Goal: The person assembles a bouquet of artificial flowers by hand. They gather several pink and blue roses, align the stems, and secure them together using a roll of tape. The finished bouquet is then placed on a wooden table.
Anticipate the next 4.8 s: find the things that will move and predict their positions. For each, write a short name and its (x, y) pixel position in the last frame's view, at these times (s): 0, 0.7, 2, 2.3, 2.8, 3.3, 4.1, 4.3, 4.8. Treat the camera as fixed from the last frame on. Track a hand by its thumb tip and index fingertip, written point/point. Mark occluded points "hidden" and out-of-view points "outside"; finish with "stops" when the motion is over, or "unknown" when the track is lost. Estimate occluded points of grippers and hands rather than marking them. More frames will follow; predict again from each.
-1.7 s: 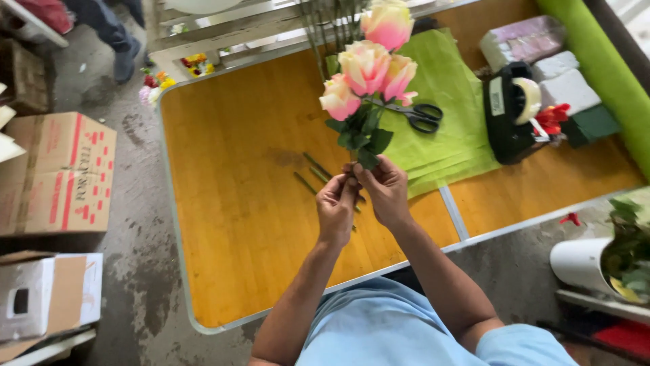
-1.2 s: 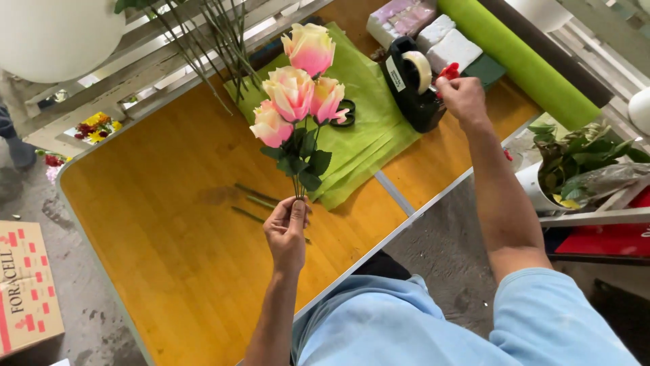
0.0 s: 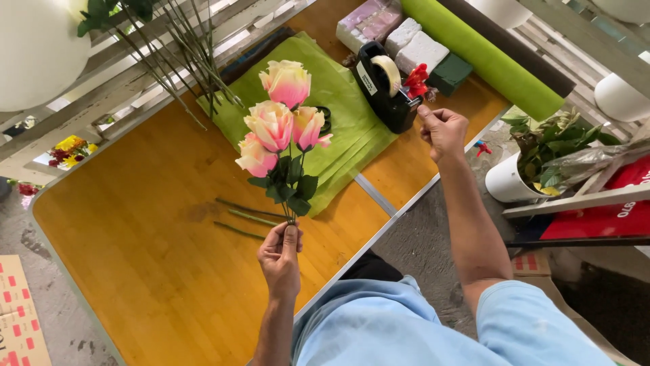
bunch of pink artificial roses: (282, 142) (276, 142) (286, 123) (305, 108) (306, 131) (304, 131) (291, 135) (283, 137) (282, 145)
strip of clear tape: (417, 105) (419, 106) (407, 134) (320, 202) (294, 208) (291, 210) (282, 214) (285, 217) (288, 233)
left hand: (292, 228)/(299, 224) (288, 227)/(296, 223) (296, 206)/(304, 206) (302, 189)/(309, 190) (292, 214)/(293, 207) (291, 213)/(291, 204) (279, 219)/(281, 213) (279, 223)/(284, 219) (288, 238)/(296, 234)
right hand: (420, 105)/(424, 117) (419, 106)/(424, 112) (410, 132)/(412, 144) (315, 203)/(326, 209) (294, 206)/(304, 210) (291, 208)/(301, 210) (285, 216)/(290, 212) (289, 213)/(290, 212) (289, 232)/(284, 232)

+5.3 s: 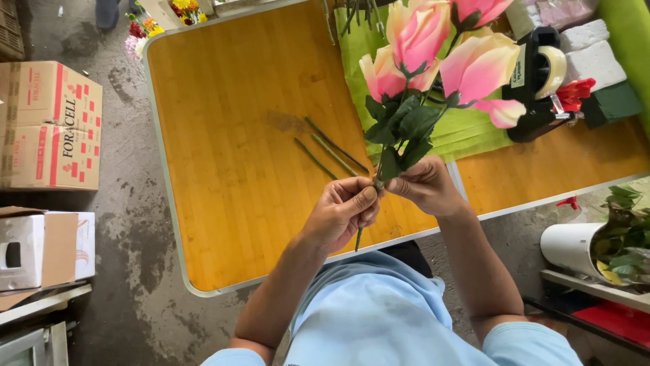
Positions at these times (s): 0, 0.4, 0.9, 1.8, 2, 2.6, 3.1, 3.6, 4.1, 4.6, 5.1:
bunch of pink artificial roses: (427, 89) (445, 95) (460, 104) (426, 90) (418, 86) (424, 86) (405, 81) (379, 78) (387, 83) (416, 99) (409, 94)
strip of clear tape: (380, 184) hidden hidden (377, 173) (377, 171) (374, 167) (371, 168) (365, 169) (369, 171) (370, 178) (370, 186)
left hand: (375, 190)/(381, 194) (384, 202)/(387, 206) (388, 215)/(392, 216) (376, 180)/(383, 178) (371, 176)/(379, 174) (368, 174)/(373, 168) (362, 173)/(367, 173) (357, 170)/(362, 173) (360, 172)/(364, 179) (370, 185)/(372, 193) (363, 183)/(363, 178)
right hand: (382, 187)/(378, 179) (378, 198)/(387, 201) (390, 206)/(385, 203) (382, 175)/(383, 173) (382, 176)/(377, 169) (379, 169)/(378, 172) (379, 170)/(379, 167) (371, 168)/(371, 169) (374, 173)/(373, 171) (373, 192)/(363, 174) (363, 191)/(365, 183)

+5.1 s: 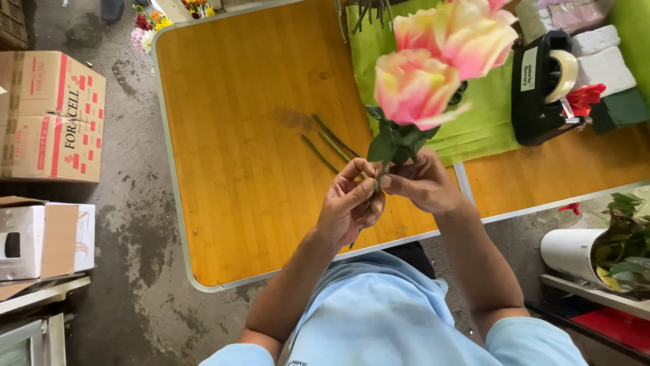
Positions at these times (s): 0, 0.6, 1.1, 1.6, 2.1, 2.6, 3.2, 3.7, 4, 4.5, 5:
bunch of pink artificial roses: (421, 91) (383, 67) (377, 63) (376, 67) (383, 67) (392, 62) (368, 64) (362, 66) (376, 75) (413, 73) (393, 65)
strip of clear tape: (379, 183) (365, 159) (366, 157) (359, 159) (359, 158) (358, 154) (357, 153) (358, 155) (366, 165) (371, 163) (365, 157)
left hand: (371, 180)/(371, 175) (364, 166)/(367, 161) (363, 164)/(366, 158) (359, 167)/(359, 162) (357, 165)/(351, 157) (360, 159)/(353, 151) (361, 158)/(360, 158) (358, 162)/(361, 165) (363, 171)/(369, 177) (373, 176)/(369, 165) (361, 167)/(365, 161)
right hand: (371, 187)/(374, 179) (376, 167)/(372, 155) (370, 162)/(366, 156) (373, 166)/(367, 155) (375, 165)/(367, 153) (365, 163)/(360, 150) (363, 156)/(373, 147) (362, 155)/(367, 139) (363, 164)/(361, 151) (367, 165)/(365, 156) (367, 160)/(372, 137)

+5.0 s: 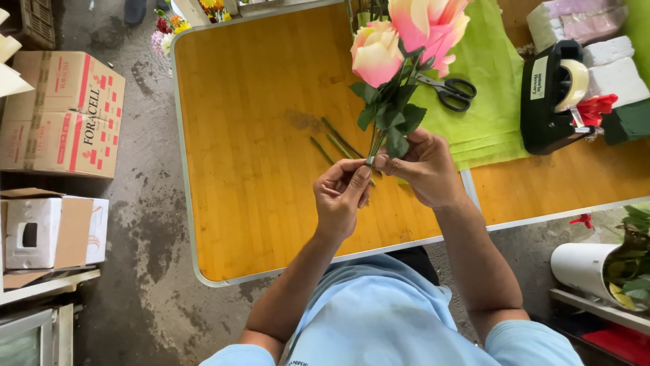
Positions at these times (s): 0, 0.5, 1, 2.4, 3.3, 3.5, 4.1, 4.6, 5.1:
bunch of pink artificial roses: (402, 71) (410, 67) (408, 61) (358, 100) (362, 95) (358, 96) (350, 101) (344, 98) (363, 89)
left hand: (367, 170)/(371, 164) (368, 170)/(368, 167) (363, 161)/(363, 157) (373, 120)/(365, 123) (375, 122)/(367, 115) (376, 120)/(366, 108) (361, 111)/(354, 111) (360, 105)/(353, 106) (353, 102)/(355, 104)
right hand: (374, 164)/(379, 141) (372, 168)/(386, 138) (364, 157)/(388, 109) (365, 164)/(363, 160) (375, 154)/(371, 154) (375, 155)/(370, 154) (376, 146)/(374, 152) (356, 166)/(359, 168) (369, 161)/(368, 166)

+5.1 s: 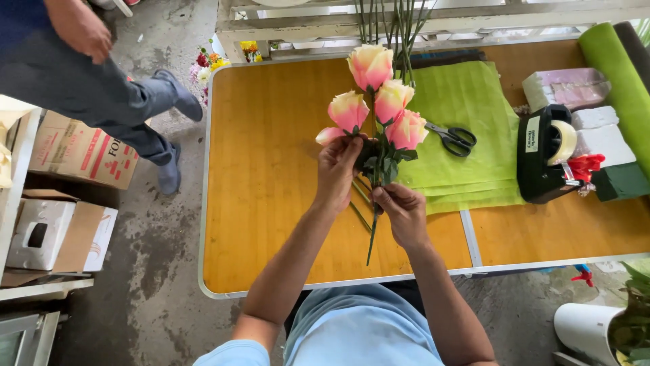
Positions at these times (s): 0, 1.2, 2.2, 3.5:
bunch of pink artificial roses: (376, 127) (463, 12) hidden hidden
bunch of cut green stems: (362, 198) (362, 198) (362, 198) (344, 201)
left hand: (366, 137)/(367, 139) (306, 137)/(301, 130) (291, 144)/(287, 136) (313, 155)/(317, 147)
right hand: (376, 190)/(375, 195) (450, 133)/(454, 116) unknown

